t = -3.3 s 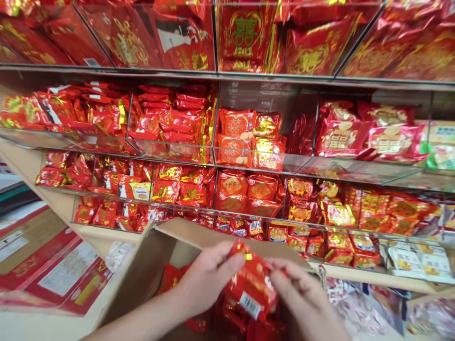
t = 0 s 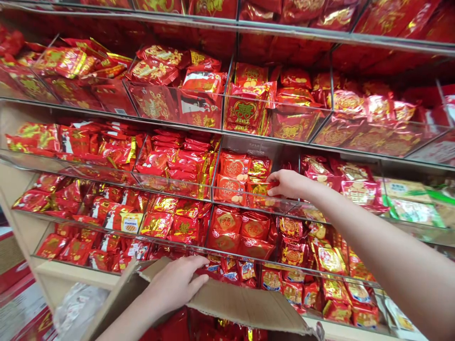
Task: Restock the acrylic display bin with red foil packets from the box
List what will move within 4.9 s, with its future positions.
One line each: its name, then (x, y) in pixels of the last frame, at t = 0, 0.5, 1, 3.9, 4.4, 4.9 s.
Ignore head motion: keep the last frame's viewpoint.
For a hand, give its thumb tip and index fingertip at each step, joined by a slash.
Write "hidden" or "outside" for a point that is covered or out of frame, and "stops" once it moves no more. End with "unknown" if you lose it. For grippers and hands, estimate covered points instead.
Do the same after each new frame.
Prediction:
cardboard box: (206, 313) (211, 309) (213, 311) (194, 333) stops
red foil packet with barcode: hidden hidden hidden (260, 312) (261, 318) (270, 293)
left hand: (205, 275)/(210, 263) (205, 282)/(210, 268) (206, 284)/(211, 272) outside/(226, 338) (247, 315)/(254, 319) (223, 305)/(229, 296)
right hand: (269, 193)/(267, 185) (266, 199)/(268, 192) (241, 176)/(243, 164) (285, 337)/(275, 320) outside/(277, 319) (299, 304)/(300, 274)

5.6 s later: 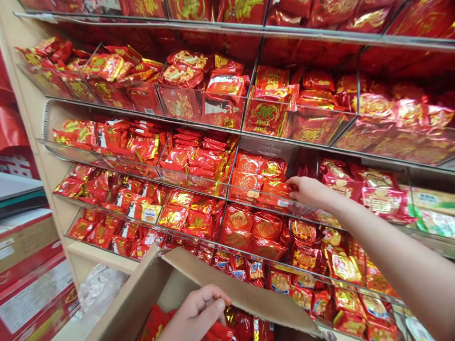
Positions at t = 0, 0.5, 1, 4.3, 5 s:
red and gold foil packet: hidden hidden (264, 275) (284, 192) (284, 192)
red foil packet with round emblem: (219, 333) (230, 335) (232, 328) (281, 295) (289, 291)
left hand: (227, 297)/(228, 307) (239, 296)/(240, 305) (253, 270)/(264, 260) (277, 275)/(273, 274) (273, 272)/(275, 273)
right hand: (291, 193)/(284, 187) (291, 194)/(287, 187) (288, 248)/(266, 241) (283, 318)/(275, 304) (304, 304)/(297, 292)

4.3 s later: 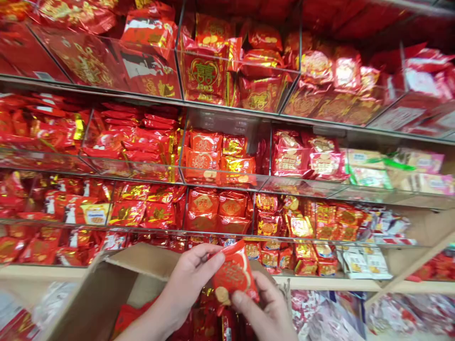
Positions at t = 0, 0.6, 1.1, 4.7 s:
cardboard box: (174, 298) (174, 298) (187, 294) (147, 330)
red foil packet with round emblem: (233, 275) (242, 268) (269, 220) (196, 173)
left hand: (227, 258)/(226, 256) (225, 255)/(229, 254) (170, 250)/(179, 242) (182, 264)/(177, 276)
right hand: (233, 296)/(231, 283) (255, 276)/(252, 265) (276, 240)/(282, 229) (217, 304)/(221, 274)

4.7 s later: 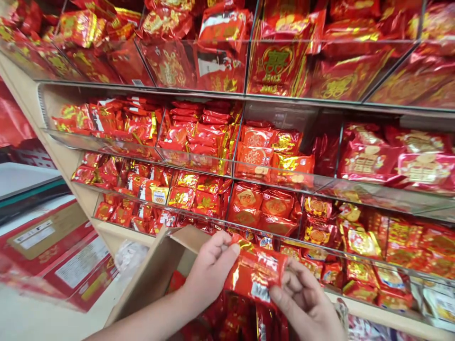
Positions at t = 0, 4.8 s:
red and gold foil packet: (256, 272) (291, 164)
left hand: (242, 247)/(236, 256) (238, 315)/(239, 309)
right hand: (275, 291)/(273, 265) outside/(268, 332)

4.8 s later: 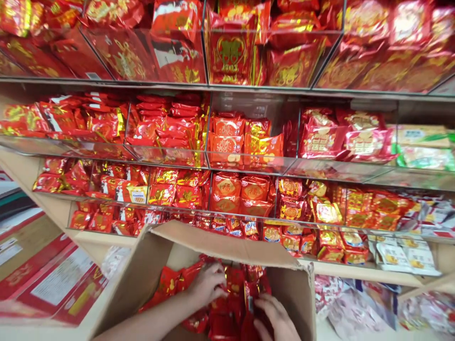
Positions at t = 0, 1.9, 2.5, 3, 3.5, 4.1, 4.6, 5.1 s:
cardboard box: (213, 284) (213, 284) (213, 284) (213, 284) (213, 284) (213, 284) (213, 284) (213, 260)
red foil packet with gold characters: hidden hidden hidden (193, 223) (244, 218) (252, 216) (247, 231) (277, 191)
right hand: (261, 323)/(253, 304) (289, 124)/(280, 111) (257, 128)/(258, 125) (269, 135)/(261, 138) (250, 220)/(249, 207) (264, 198)/(263, 198) (266, 222)/(261, 200) (289, 192)/(298, 178)

